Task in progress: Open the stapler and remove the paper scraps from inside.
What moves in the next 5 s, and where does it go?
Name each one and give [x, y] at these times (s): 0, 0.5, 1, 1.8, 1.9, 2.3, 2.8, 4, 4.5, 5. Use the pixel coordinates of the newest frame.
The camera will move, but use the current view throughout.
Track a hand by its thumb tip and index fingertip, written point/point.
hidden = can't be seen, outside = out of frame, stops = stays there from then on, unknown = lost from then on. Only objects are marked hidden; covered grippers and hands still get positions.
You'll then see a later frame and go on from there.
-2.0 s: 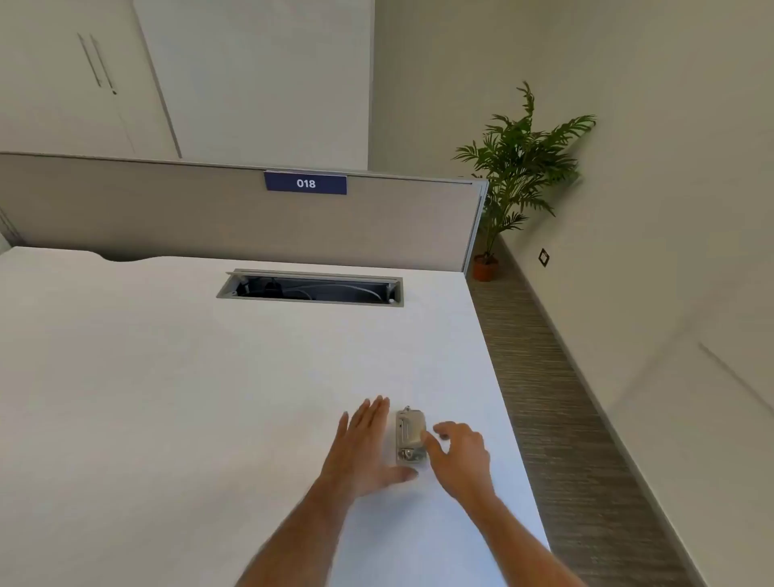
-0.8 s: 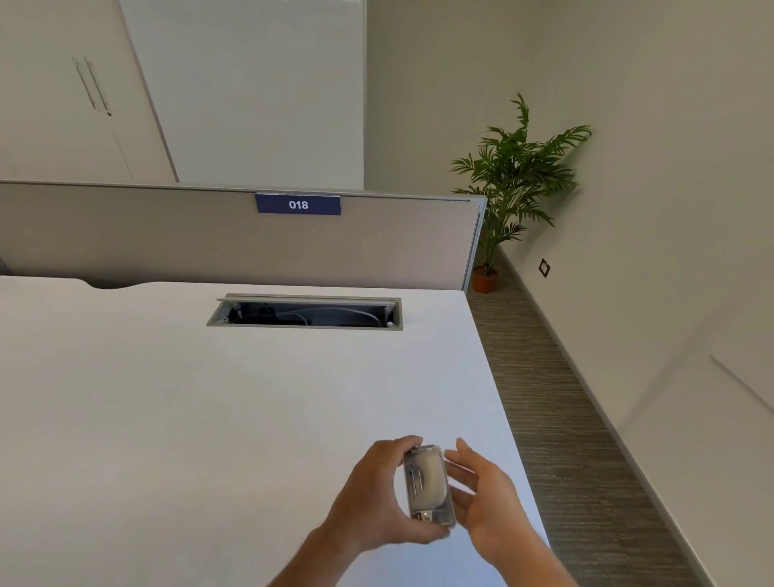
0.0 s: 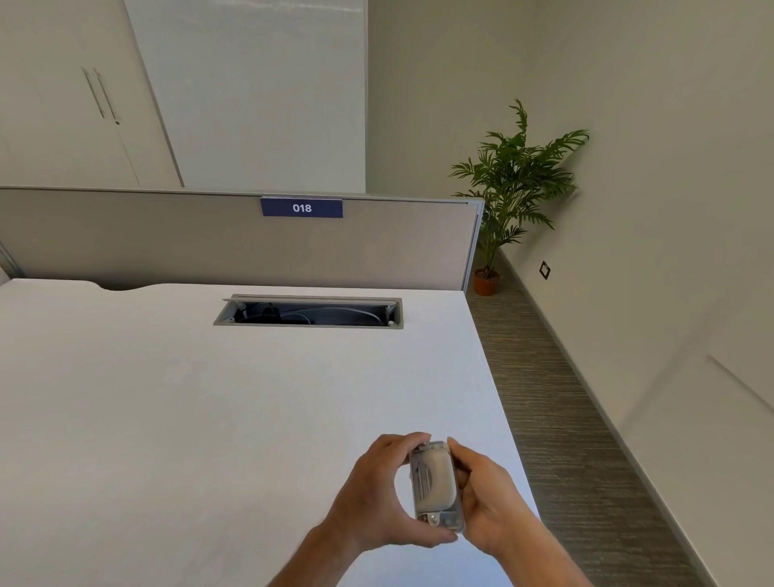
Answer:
gray metal stapler (hole punch): [435, 487] [418, 454] [422, 455] [427, 467] [428, 467] [426, 471] [446, 433] [455, 433] [448, 434] [458, 443]
left hand: [456, 539]/[432, 436] [443, 498]/[409, 410] [446, 498]/[413, 410] [403, 424]/[421, 438] [403, 425]/[423, 436] [401, 432]/[421, 437] [419, 450]/[432, 464] [434, 456]/[419, 422] [469, 476]/[446, 386] [482, 491]/[455, 394]
right hand: [448, 441]/[426, 457] [449, 471]/[418, 473] [451, 454]/[433, 454] [422, 467]/[441, 474] [423, 468]/[443, 476] [422, 474]/[443, 479] [444, 425]/[449, 429] [457, 419]/[452, 420] [462, 408]/[444, 415] [461, 413]/[425, 423]

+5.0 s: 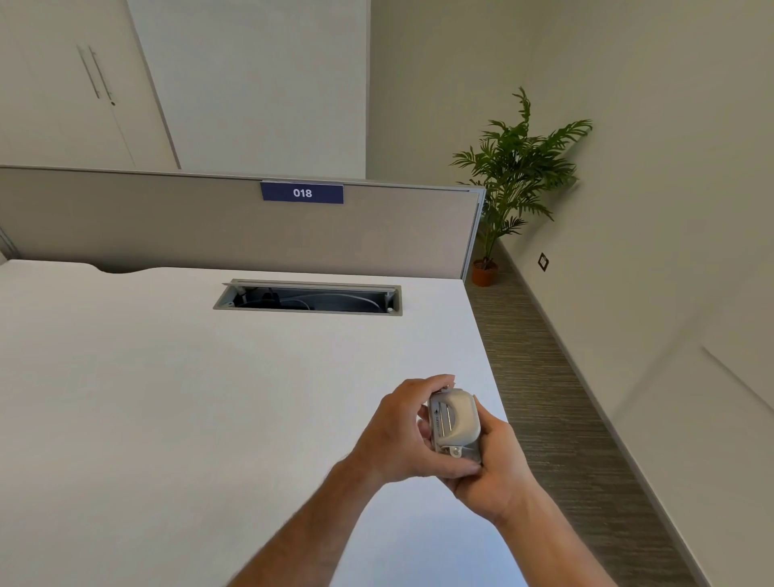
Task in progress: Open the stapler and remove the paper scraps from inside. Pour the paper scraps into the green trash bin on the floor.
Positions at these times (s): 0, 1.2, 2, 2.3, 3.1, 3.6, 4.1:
gray metal stapler (hole punch): [455, 424] [412, 435] [408, 478] [407, 476] [413, 482] stops
clear plastic scrap tray: hidden [482, 455] [495, 483] [507, 488] outside outside outside
left hand: [477, 468]/[453, 376] [432, 478]/[410, 397] [429, 526]/[407, 443] [429, 509]/[402, 437] [638, 560]/[587, 468] outside/[645, 519] outside/[590, 550]
right hand: [459, 395]/[423, 404] [492, 426]/[457, 423] [506, 453]/[470, 448] [520, 460]/[481, 451] [741, 581]/[682, 553] outside outside

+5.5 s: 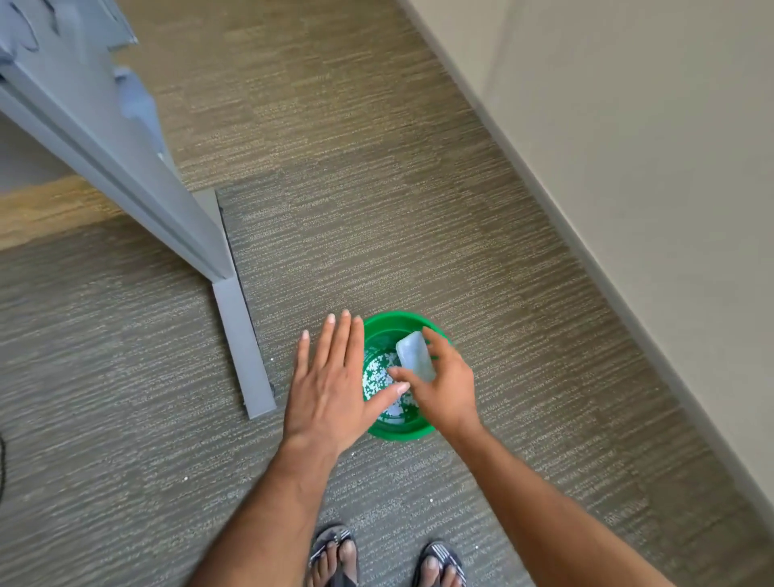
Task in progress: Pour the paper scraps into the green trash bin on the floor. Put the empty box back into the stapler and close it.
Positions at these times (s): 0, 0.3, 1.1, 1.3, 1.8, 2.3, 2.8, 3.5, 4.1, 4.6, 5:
clear plastic scrap tray: [415, 357] [490, 277] hidden hidden hidden hidden hidden hidden hidden hidden hidden
left hand: [406, 383]/[353, 317] [502, 289]/[387, 183] unknown
right hand: [389, 367]/[425, 327] [521, 235]/[481, 231] unknown

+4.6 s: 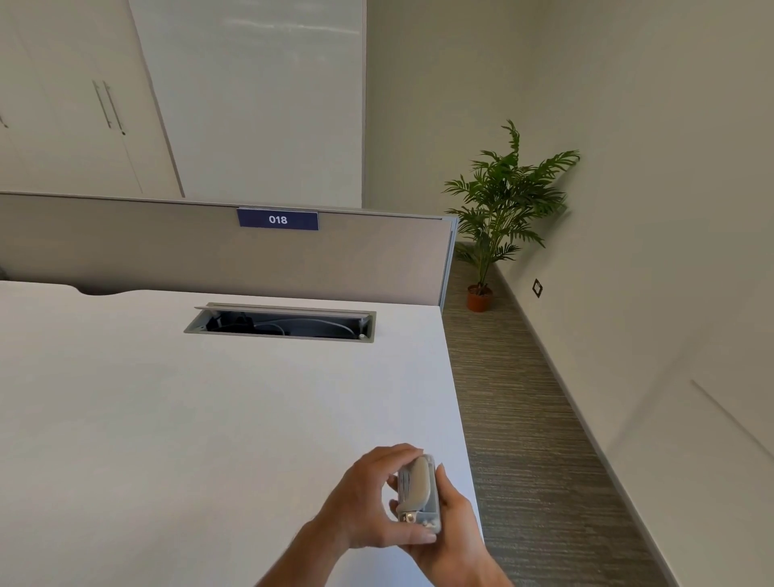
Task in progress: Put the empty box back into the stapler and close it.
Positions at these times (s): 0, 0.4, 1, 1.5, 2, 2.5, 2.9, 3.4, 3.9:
gray metal stapler (hole punch): [418, 494] [416, 495] [412, 498] [417, 498] [410, 502] [406, 505] [404, 511] [391, 513] [392, 526]
left hand: [439, 535]/[425, 450] [438, 536]/[427, 455] [428, 547]/[421, 456] [399, 502]/[404, 491] [392, 522]/[399, 494] [387, 524]/[395, 498] [380, 523]/[390, 503] [366, 529]/[375, 509] [361, 526]/[345, 499]
right hand: [434, 464]/[398, 468] [435, 466]/[398, 471] [416, 496]/[394, 491] [422, 501]/[402, 486] [425, 510]/[404, 487] [422, 519]/[402, 497] [420, 522]/[402, 506] [396, 507]/[396, 517] [397, 524]/[396, 533]

